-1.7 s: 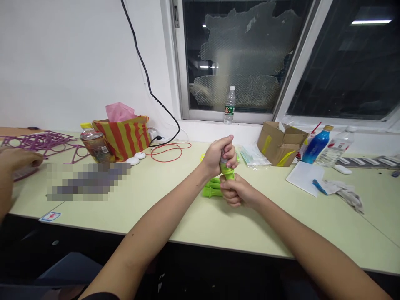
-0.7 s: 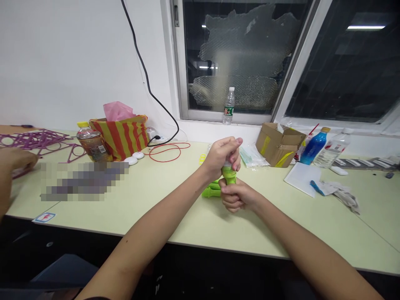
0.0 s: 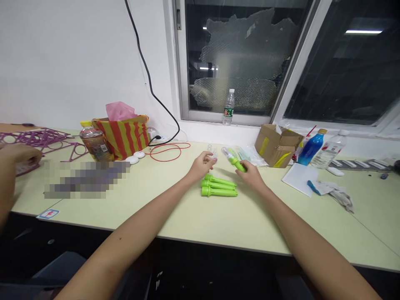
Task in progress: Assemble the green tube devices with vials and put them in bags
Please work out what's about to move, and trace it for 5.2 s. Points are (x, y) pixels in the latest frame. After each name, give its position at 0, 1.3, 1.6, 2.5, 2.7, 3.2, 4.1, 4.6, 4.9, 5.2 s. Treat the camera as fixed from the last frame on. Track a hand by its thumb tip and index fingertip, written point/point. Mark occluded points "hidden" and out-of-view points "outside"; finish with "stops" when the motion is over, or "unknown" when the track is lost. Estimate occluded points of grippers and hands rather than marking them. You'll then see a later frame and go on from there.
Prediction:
green tube device with clear vial: (234, 161) (217, 162) (214, 166) (207, 185) (207, 181) (206, 179) (218, 167) (219, 165) (226, 175) (229, 181)
clear plastic bag with paper insert: (250, 154) (258, 145) (266, 127) (252, 214) (248, 202) (250, 198) (251, 200) (250, 199) (246, 186) (249, 174)
left hand: (216, 159)/(214, 156) (208, 149)/(208, 152) (208, 149)/(211, 152) (226, 171)/(218, 165) (221, 166)/(216, 163) (221, 163)/(215, 161) (229, 169)/(226, 166) (228, 169)/(226, 165) (237, 180)/(232, 175) (238, 202)/(235, 185)
right hand: (238, 170)/(238, 166) (276, 144)/(276, 147) (299, 138)/(307, 135) (228, 167)/(230, 163) (226, 171)/(220, 173) (233, 161)/(221, 170) (234, 161)/(223, 169) (234, 161)/(221, 166) (248, 153)/(236, 156) (267, 149)/(255, 151)

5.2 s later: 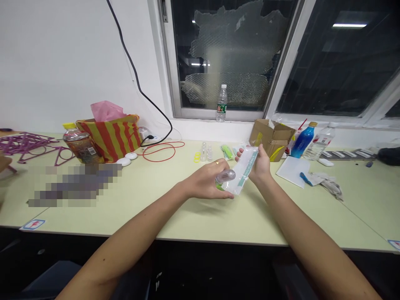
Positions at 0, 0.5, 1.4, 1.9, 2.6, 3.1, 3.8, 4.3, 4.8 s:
green tube device with clear vial: (223, 178) (202, 155) (179, 142) (199, 160) (200, 168) (194, 132) (218, 141) (226, 152) (236, 171)
clear plastic bag with paper insert: (242, 171) (237, 157) (242, 179) (239, 181) (244, 190) (244, 188) (240, 181) (240, 183) (242, 184)
left hand: (233, 199)/(230, 182) (207, 159)/(206, 155) (195, 130)/(187, 132) (220, 153)/(221, 147) (224, 165)/(222, 163) (187, 102)/(189, 113) (221, 120)/(205, 117) (228, 128)/(217, 126) (229, 128)/(225, 138)
right hand: (260, 144)/(248, 147) (276, 140)/(257, 142) (239, 177)/(230, 168) (231, 178)/(220, 168) (227, 167)/(222, 173) (230, 169)/(220, 174) (230, 163)/(223, 162) (231, 162)/(223, 161) (235, 159)/(223, 159)

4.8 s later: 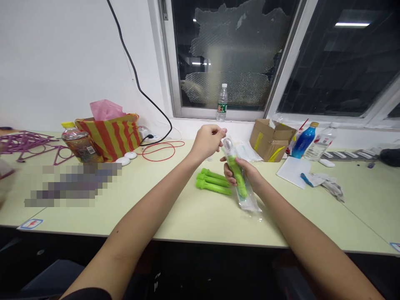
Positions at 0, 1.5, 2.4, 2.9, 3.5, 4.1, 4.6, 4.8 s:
green tube device with clear vial: (236, 171) (224, 191) (226, 191) (228, 190) (228, 192) (231, 191) (229, 188) (230, 191)
clear plastic bag with paper insert: (242, 185) (222, 192) (225, 194) (227, 193) stops
left hand: (229, 128)/(225, 138) (227, 158)/(220, 144) (223, 158)/(223, 152) (218, 161)/(223, 161) (217, 161)/(224, 166) (220, 161)/(223, 165) (224, 160)/(221, 167) (225, 160)/(221, 168)
right hand: (235, 159)/(223, 159) (232, 158)/(230, 156) (233, 161)/(232, 158) (233, 161)/(236, 162) (237, 164)/(238, 165) (232, 162)/(230, 164) (234, 161)/(237, 163) (233, 162)/(233, 165)

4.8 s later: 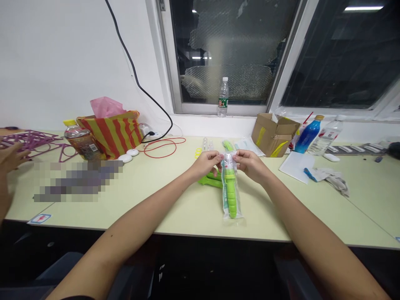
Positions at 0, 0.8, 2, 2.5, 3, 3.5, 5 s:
green tube device with clear vial: (231, 187) (224, 186) (232, 191) (230, 190) (230, 165) (233, 146) (232, 146)
clear plastic bag with paper insert: (231, 188) (222, 188) (232, 193) (230, 191) (230, 166) (233, 146) (233, 147)
left hand: (225, 155)/(222, 163) (224, 154)/(218, 161) (226, 158)/(222, 165) (227, 158)/(221, 165) (212, 140)/(212, 149) (201, 146)/(199, 142) (196, 160)/(199, 158)
right hand: (233, 157)/(234, 160) (236, 157)/(232, 163) (239, 159)/(241, 169) (237, 162)/(239, 169) (232, 164)/(230, 168) (231, 149)/(235, 152) (217, 169)/(218, 173)

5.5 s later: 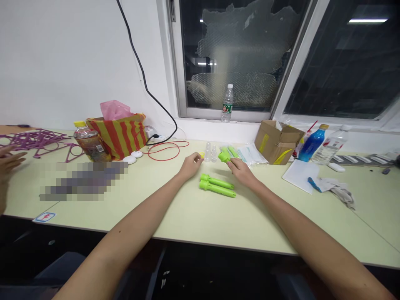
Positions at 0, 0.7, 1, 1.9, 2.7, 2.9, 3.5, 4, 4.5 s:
small yellow ring: (202, 157) (217, 166) (220, 169) (218, 165) (222, 168) (220, 166) (218, 165) (214, 163) (215, 162)
left hand: (203, 160)/(202, 161) (218, 167)/(217, 169) (222, 171)/(221, 174) (215, 169)/(219, 168) (223, 169)/(218, 160) (222, 165)/(218, 162) (223, 165)/(218, 163) (219, 163)/(215, 169) (220, 163)/(220, 162)
right hand: (229, 163)/(229, 167) (222, 166)/(223, 165) (222, 168)/(225, 170) (220, 165)/(226, 169) (225, 167)/(230, 170) (222, 165)/(228, 169) (221, 163)/(223, 167) (218, 166)/(220, 169) (220, 167)/(223, 170)

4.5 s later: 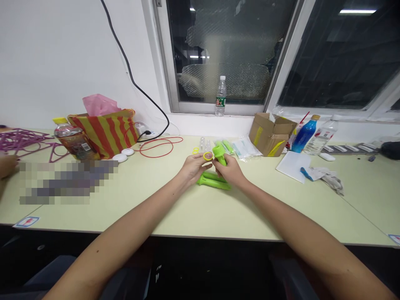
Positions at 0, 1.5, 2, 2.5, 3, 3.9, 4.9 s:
green tube device: (222, 159) (222, 162) (218, 165) (219, 171) (220, 164) (224, 159) (218, 161)
small yellow ring: (208, 156) (211, 159) (210, 164) (210, 170) (215, 164) (221, 152) (213, 157)
left hand: (213, 156)/(213, 156) (215, 163)/(215, 155) (209, 168)/(211, 163) (209, 172)/(209, 170) (215, 168)/(212, 168) (208, 150)/(208, 148) (204, 158)/(204, 160)
right hand: (213, 161)/(217, 164) (220, 166)/(221, 168) (222, 167)/(223, 167) (217, 174)/(221, 174) (218, 169)/(221, 171) (217, 161)/(223, 165) (213, 165)/(219, 166)

